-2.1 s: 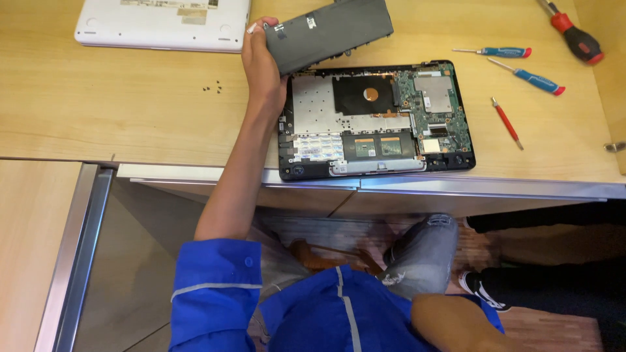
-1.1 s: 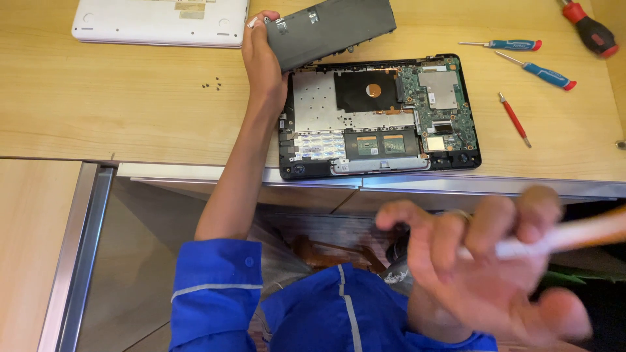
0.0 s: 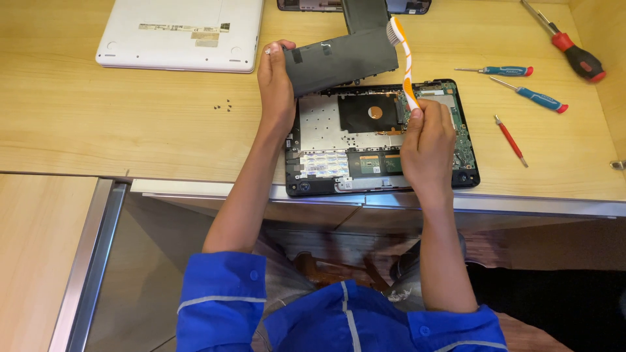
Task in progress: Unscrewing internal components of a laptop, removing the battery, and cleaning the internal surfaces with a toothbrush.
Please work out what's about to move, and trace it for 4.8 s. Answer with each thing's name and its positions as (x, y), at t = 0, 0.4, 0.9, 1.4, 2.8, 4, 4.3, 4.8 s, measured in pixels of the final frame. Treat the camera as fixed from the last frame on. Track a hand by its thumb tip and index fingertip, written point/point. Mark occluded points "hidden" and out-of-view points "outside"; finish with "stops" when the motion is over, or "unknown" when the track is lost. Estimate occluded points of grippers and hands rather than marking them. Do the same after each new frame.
black L-shaped laptop battery: (352, 57) (350, 55) (350, 55) (351, 56) (352, 60) (355, 66) (359, 68) (346, 46)
orange and white toothbrush: (408, 86) (435, 79) (433, 86) (443, 80) (456, 79) (452, 82) (405, 86) (390, 86)
right hand: (416, 112)/(411, 110) (405, 137)/(418, 113) (406, 138)/(418, 114) (379, 134)/(421, 112) (417, 115)/(424, 118) (411, 129)/(424, 118) (407, 112)/(409, 110) (392, 116)/(392, 102)

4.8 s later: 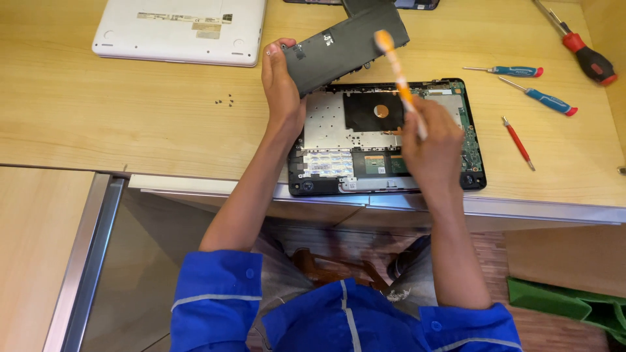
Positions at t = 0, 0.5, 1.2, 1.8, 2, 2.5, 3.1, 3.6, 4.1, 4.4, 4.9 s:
black L-shaped laptop battery: (357, 43) (358, 45) (361, 50) (367, 47) (365, 55) (366, 50) (380, 57) (380, 62) (385, 71) (385, 74) (395, 78)
orange and white toothbrush: (402, 86) (391, 96) (421, 96) (344, 101) (379, 83) (368, 82) (434, 53) (390, 65) (383, 96) (376, 103) (407, 103)
left hand: (271, 45)/(295, 47) (274, 44)/(299, 47) (275, 47)/(300, 49) (270, 45)/(301, 49) (269, 43)/(306, 49) (269, 44)/(304, 46) (302, 44)/(313, 53) (309, 47)/(318, 53) (326, 55)/(326, 57) (336, 62)/(319, 50) (340, 68)/(323, 56)
right hand: (403, 117)/(403, 103) (405, 121)/(406, 113) (432, 119)/(431, 111) (359, 130)/(359, 114) (383, 110)/(384, 103) (376, 110)/(377, 102) (435, 82)/(439, 72) (403, 90)/(405, 79) (395, 125)/(396, 113) (388, 131)/(387, 120) (417, 130)/(417, 123)

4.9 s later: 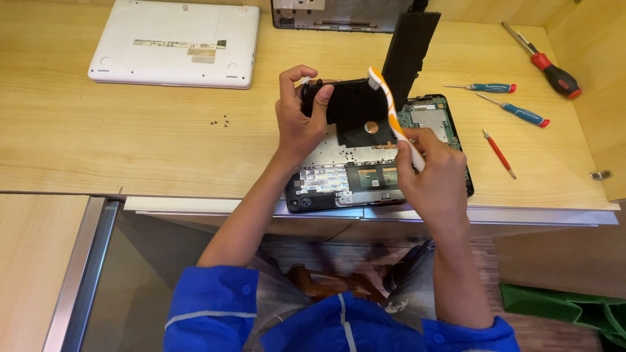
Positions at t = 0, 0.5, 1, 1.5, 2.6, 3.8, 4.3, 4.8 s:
black L-shaped laptop battery: (381, 96) (380, 99) (381, 97) (382, 98) (404, 102) (390, 75) (388, 69) (386, 72)
orange and white toothbrush: (393, 118) (396, 119) (372, 124) (378, 127) (483, 80) (435, 97) (353, 135) (434, 110)
left hand: (329, 87)/(314, 77) (323, 88)/(310, 80) (325, 88)/(312, 80) (325, 90)/(312, 81) (337, 101)/(344, 82) (346, 96)/(348, 85) (342, 91)/(344, 83) (344, 91)/(346, 83)
right hand: (404, 142)/(404, 136) (406, 146)/(402, 137) (389, 151)/(383, 142) (393, 150)/(387, 141) (458, 108)/(464, 92) (430, 129)/(433, 118) (363, 159)/(363, 145) (434, 138)/(437, 128)

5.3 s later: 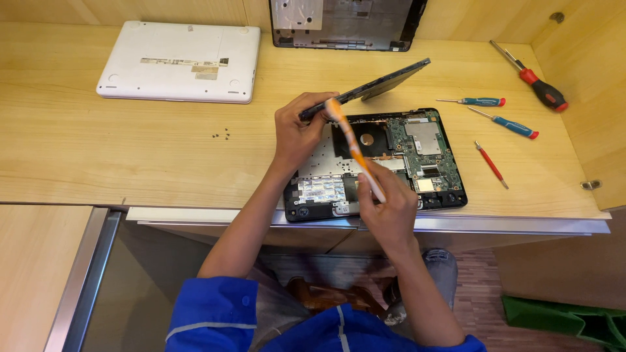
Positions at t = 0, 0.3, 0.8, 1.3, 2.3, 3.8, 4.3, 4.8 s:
black L-shaped laptop battery: (378, 85) (375, 85) (377, 86) (374, 85) (380, 83) (374, 73) (374, 68) (371, 73)
orange and white toothbrush: (355, 150) (358, 146) (341, 150) (430, 113) (440, 108) (365, 114) (354, 115) (419, 85)
left hand: (338, 105)/(340, 98) (335, 105)/(337, 97) (337, 105)/(338, 97) (334, 102)/(336, 95) (334, 101)/(335, 94) (300, 83)/(327, 90) (288, 82)/(323, 87) (285, 82)/(323, 87)
right hand: (363, 174)/(365, 161) (366, 170)/(367, 157) (351, 173)/(353, 159) (429, 140)/(432, 129) (440, 134)/(444, 123) (375, 140)/(375, 128) (366, 140)/(365, 128) (420, 116)/(422, 105)

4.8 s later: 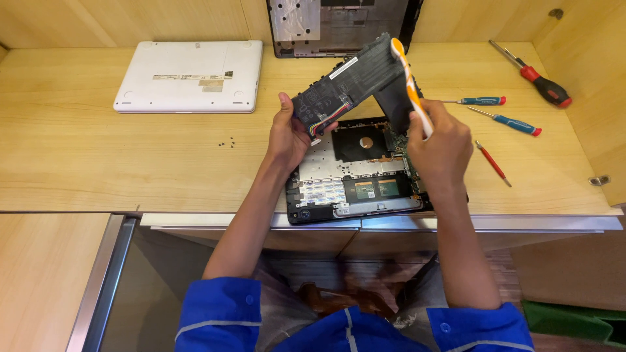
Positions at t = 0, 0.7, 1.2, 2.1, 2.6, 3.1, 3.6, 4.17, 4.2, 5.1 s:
black L-shaped laptop battery: (364, 78) (351, 64) (354, 63) (365, 63) (382, 83) (375, 82) (329, 108) (298, 84) (298, 85) (294, 80)
orange and white toothbrush: (411, 87) (404, 109) (387, 139) (461, 117) (464, 89) (514, 65) (454, 55) (349, 118) (349, 119) (333, 168)
left hand: (281, 91)/(318, 94) (266, 89)/(304, 89) (267, 90)/(305, 90) (281, 89)/(314, 87) (301, 95)/(331, 97) (310, 114)/(332, 96) (315, 105)/(327, 102) (286, 91)/(299, 115) (285, 91)/(299, 114) (282, 92)/(295, 108)
right hand: (414, 118)/(416, 106) (411, 134)/(413, 122) (396, 160)/(397, 149) (456, 147)/(443, 139) (440, 119)/(444, 114) (445, 96)/(469, 92) (404, 93)/(421, 91) (366, 132)/(362, 123) (365, 133)/(362, 123) (353, 182)/(347, 175)

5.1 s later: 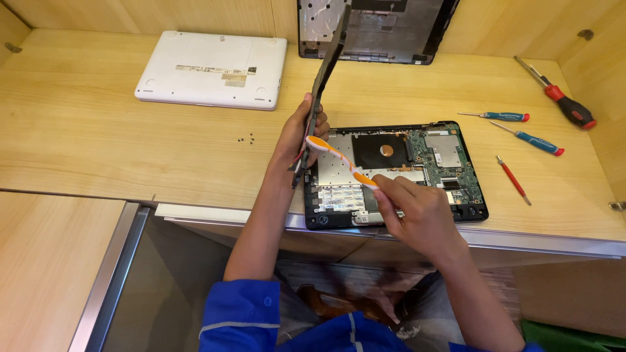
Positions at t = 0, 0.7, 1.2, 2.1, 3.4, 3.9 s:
black L-shaped laptop battery: (321, 83) (336, 100) (335, 99) (343, 102) (383, 101) (373, 91)
orange and white toothbrush: (357, 175) (399, 117) (428, 113) (453, 99) (422, 138) (424, 143)
left hand: (308, 94)/(319, 111) (325, 108)/(336, 122) (323, 109)/(334, 121) (327, 99)/(337, 85) (347, 111)/(354, 105) (335, 105)/(341, 97)
right hand: (376, 191)/(370, 184) (412, 137)/(412, 122) (438, 132)/(435, 119) (468, 118)/(457, 115) (425, 162)/(424, 153) (430, 163)/(433, 157)

